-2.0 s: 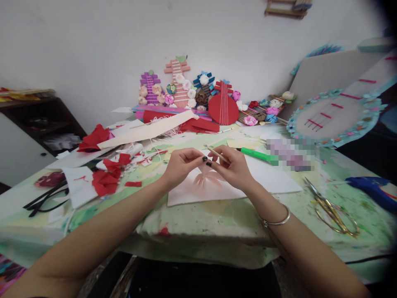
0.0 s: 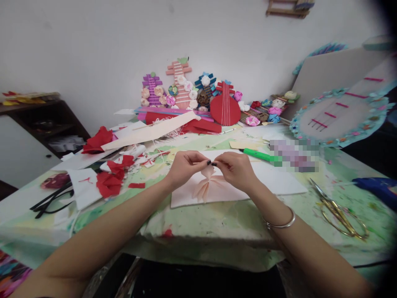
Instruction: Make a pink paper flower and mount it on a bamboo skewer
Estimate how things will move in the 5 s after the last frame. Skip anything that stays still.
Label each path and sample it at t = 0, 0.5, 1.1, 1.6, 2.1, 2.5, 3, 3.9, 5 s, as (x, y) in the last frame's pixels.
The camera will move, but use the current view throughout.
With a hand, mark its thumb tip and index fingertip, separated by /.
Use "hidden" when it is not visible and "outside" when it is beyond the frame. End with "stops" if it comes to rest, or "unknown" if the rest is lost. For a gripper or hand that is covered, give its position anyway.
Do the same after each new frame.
pink paper flower: (209, 180) (208, 179) (208, 175) (208, 172) (208, 166) (209, 165) (209, 163) (210, 158) (208, 159)

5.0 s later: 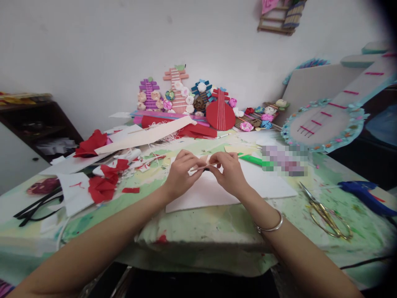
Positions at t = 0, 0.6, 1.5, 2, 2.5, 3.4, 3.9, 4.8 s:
pink paper flower: (203, 163) (202, 169) (200, 174) (203, 172) (201, 174) (200, 174) stops
left hand: (205, 167)/(207, 166) (204, 165)/(201, 159) (203, 159)/(197, 162) (201, 166)/(202, 152) (204, 167)/(201, 162) (205, 164)/(198, 163) stops

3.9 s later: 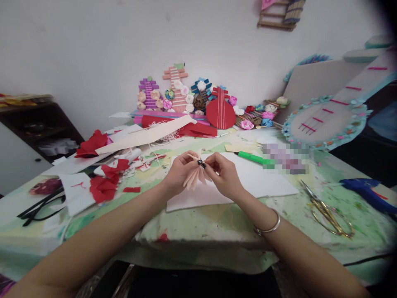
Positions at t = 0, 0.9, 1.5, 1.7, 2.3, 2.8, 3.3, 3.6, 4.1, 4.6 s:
right hand: (205, 165)/(207, 169) (205, 167)/(209, 170) (205, 167)/(212, 178) stops

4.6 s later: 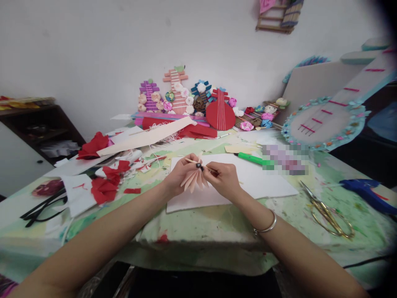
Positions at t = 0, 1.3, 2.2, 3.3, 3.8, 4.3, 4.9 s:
pink paper flower: (197, 176) (196, 175) (197, 177) (202, 178) (211, 180) (208, 178) (208, 187)
bamboo skewer: (205, 168) (206, 168) (223, 156) (222, 160) (217, 161) (217, 161) (213, 164)
left hand: (202, 165)/(196, 165) (200, 163)/(195, 163) (202, 167)/(197, 165) (202, 165)/(204, 168) (207, 171)/(203, 167) (205, 167)/(199, 161) (211, 179)/(208, 163)
right hand: (204, 169)/(211, 180) (204, 168)/(209, 177) (214, 163)/(212, 159) (213, 163)/(215, 164) (210, 166)/(211, 166) (210, 167)/(212, 167) (209, 176)/(215, 176)

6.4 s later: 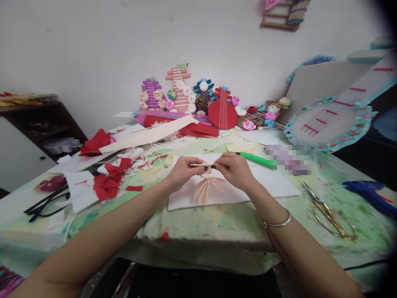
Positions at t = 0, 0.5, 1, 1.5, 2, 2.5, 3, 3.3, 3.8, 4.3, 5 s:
pink paper flower: (207, 182) (207, 183) (204, 182) (204, 183) (203, 183) (203, 179) (203, 178) (203, 178) (204, 178) (206, 173) (206, 167)
right hand: (215, 164)/(213, 168) (217, 166)/(206, 161) (215, 165)/(205, 162) (212, 166)/(211, 166) (212, 164)/(215, 170) (212, 164)/(215, 169) stops

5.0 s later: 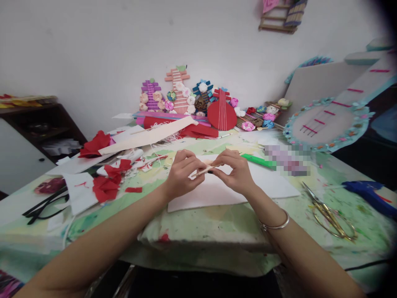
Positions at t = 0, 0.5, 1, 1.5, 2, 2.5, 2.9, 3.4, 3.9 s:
bamboo skewer: (213, 166) (213, 166) (214, 166) (215, 165) (214, 166) (214, 166) (213, 163) (215, 148) (213, 148)

